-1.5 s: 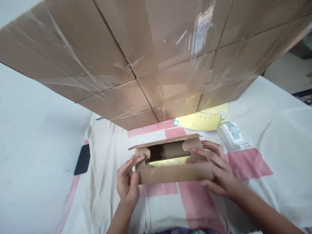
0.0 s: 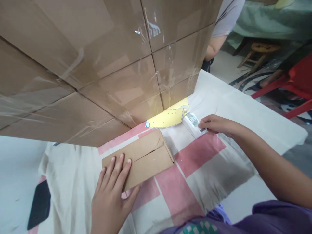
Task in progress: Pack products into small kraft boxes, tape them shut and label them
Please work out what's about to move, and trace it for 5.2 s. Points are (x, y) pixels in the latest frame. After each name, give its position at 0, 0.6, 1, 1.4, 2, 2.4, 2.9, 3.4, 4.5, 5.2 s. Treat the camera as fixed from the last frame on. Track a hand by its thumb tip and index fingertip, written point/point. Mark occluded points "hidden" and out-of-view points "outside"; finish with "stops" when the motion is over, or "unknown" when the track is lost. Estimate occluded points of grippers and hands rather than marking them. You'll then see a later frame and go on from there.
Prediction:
small kraft box: (139, 159) (138, 161) (138, 161) (138, 160) (137, 159) (138, 162) (136, 173) (134, 199) (140, 174) (144, 170)
piece of clear tape: hidden hidden (206, 134) (206, 136) (205, 137) (201, 150) (145, 190) (137, 203) (142, 163) (145, 157)
left hand: (135, 180)/(130, 161) (136, 181)/(130, 161) (136, 181)/(129, 160) (137, 180)/(130, 160) (137, 180)/(129, 160) (139, 183)/(131, 164) (134, 186)/(131, 164) (135, 201)/(137, 205) (139, 161)/(140, 166) (142, 154)/(135, 157)
right hand: (196, 128)/(204, 130) (202, 128)/(210, 135) (201, 131)/(210, 137) (203, 133)/(209, 141) (204, 137)/(208, 141) (200, 146)/(204, 155) (147, 192)/(149, 194) (138, 202)/(138, 206) (151, 155)/(144, 137) (152, 156)/(144, 139)

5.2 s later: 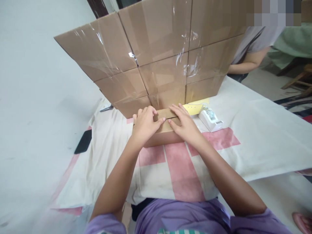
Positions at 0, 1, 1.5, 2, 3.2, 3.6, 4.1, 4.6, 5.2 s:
small kraft box: (161, 129) (145, 130) (138, 128) (138, 124) (138, 124) (138, 124) (138, 124) (138, 124) (141, 124)
small blue-edged label: (169, 110) (169, 110) (168, 110) (158, 104) (160, 105) (159, 104) (157, 104) (163, 105) (164, 123)
yellow label backing sheet: (194, 109) (194, 109) (192, 109) (177, 92) (189, 102) (190, 111) (186, 108) stops
piece of clear tape: (164, 120) (150, 128) (143, 126) hidden hidden hidden hidden hidden hidden
left hand: (163, 118)/(158, 118) (150, 141)/(151, 127) (143, 137)/(143, 125) (153, 109)/(153, 103) (154, 107)/(156, 109) (152, 106)/(154, 109) (152, 106)/(153, 108) (150, 111)/(154, 103) (137, 133)/(141, 122)
right hand: (170, 121)/(168, 108) (186, 122)/(180, 120) (170, 110)/(169, 112) (163, 106)/(163, 108) (176, 105)/(177, 109) (180, 110)/(183, 114) (179, 103)/(181, 103) (164, 105)/(164, 109) (162, 120)/(166, 127)

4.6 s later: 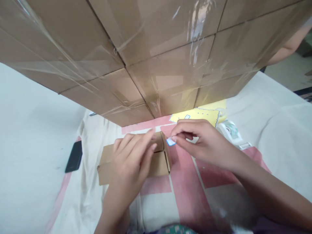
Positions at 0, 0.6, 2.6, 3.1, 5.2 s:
small kraft box: (136, 158) (139, 155) (304, 81) (278, 75) (278, 75)
small kraft box: hidden hidden hidden (67, 103) (153, 148)
bundle of white Super Meal pouches: hidden hidden hidden (64, 115) (125, 126)
small blue-edged label: (171, 141) (170, 148) hidden hidden hidden
left hand: (150, 145)/(155, 135) (133, 167)/(139, 154) (138, 157)/(144, 152) unknown
right hand: (172, 137)/(173, 145) (167, 145)/(172, 151) (278, 97)/outside (217, 91)/(232, 80) (155, 190)/(138, 181)

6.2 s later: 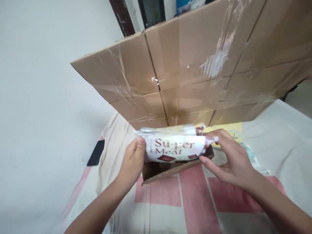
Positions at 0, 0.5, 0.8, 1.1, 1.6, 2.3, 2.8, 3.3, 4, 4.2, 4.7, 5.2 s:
small kraft box: (175, 166) (175, 156) (171, 156) (175, 159) (176, 163) (176, 163) (175, 164) (171, 162) (169, 162) (166, 162) (163, 163) (161, 163)
bundle of white Super Meal pouches: (173, 144) (177, 155) (178, 159) (180, 163) (178, 154) (180, 158) (183, 167) (175, 166) hidden hidden hidden hidden
left hand: (149, 137)/(157, 144) (165, 165)/(169, 152) (165, 162)/(168, 159) (164, 164)/(168, 162) (161, 161)/(163, 162) (164, 162)/(167, 163) (175, 177)/(170, 168) (145, 194)/(137, 159) (164, 179)/(164, 156) (168, 176)/(167, 153) (165, 178)/(165, 156) (164, 180)/(163, 156)
right hand: (201, 152)/(199, 137) (200, 146)/(197, 146) (206, 155)/(201, 154) (210, 164)/(202, 158) (211, 166)/(202, 160) (210, 163)/(201, 158) (209, 164)/(202, 158) (201, 167)/(195, 153) (218, 159)/(214, 157) (264, 157)/(260, 160) (250, 162)/(269, 175) (258, 162)/(264, 172)

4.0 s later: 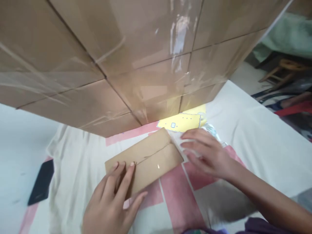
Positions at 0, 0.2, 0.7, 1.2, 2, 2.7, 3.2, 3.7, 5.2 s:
piece of clear tape: hidden hidden hidden hidden hidden hidden (223, 150) (222, 151) (154, 208)
left hand: (139, 186)/(132, 163) (144, 180)/(136, 158) (142, 182)/(134, 161) stops
right hand: (189, 149)/(186, 148) (224, 133)/(221, 136) (214, 140)/(228, 146) (220, 137)/(224, 145) (220, 143)/(226, 153) (223, 146)/(224, 156) (223, 147)/(223, 156) (224, 149)/(221, 154) (162, 209)/(155, 223)

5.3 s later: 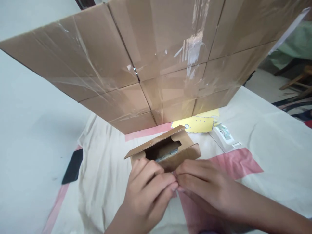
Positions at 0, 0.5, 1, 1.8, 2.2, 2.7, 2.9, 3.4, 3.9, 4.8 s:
small kraft box: (162, 153) (162, 153) (155, 156) (160, 153) (158, 154) (157, 154) (157, 153) (158, 155) (158, 155) (148, 160)
piece of clear tape: (175, 179) (171, 178) (159, 171) (155, 155) (153, 157) (150, 157) (149, 158) (152, 157) (154, 152) hidden
left hand: (168, 178)/(174, 182) (165, 176)/(170, 177) (146, 173)/(152, 176) (150, 152)/(147, 160) (152, 156)/(146, 159) (147, 154)/(144, 160) (147, 153)/(143, 160) (153, 156)/(147, 160) (151, 153)/(146, 149) (134, 158)/(125, 150)
right hand: (182, 179)/(177, 190) (178, 175)/(175, 182) (169, 153)/(162, 132) (170, 144)/(162, 138) (169, 144)/(162, 138) (169, 144)/(161, 138) (168, 144)/(161, 138) (168, 145)/(162, 138) (169, 146)/(162, 139) (178, 131)/(172, 127)

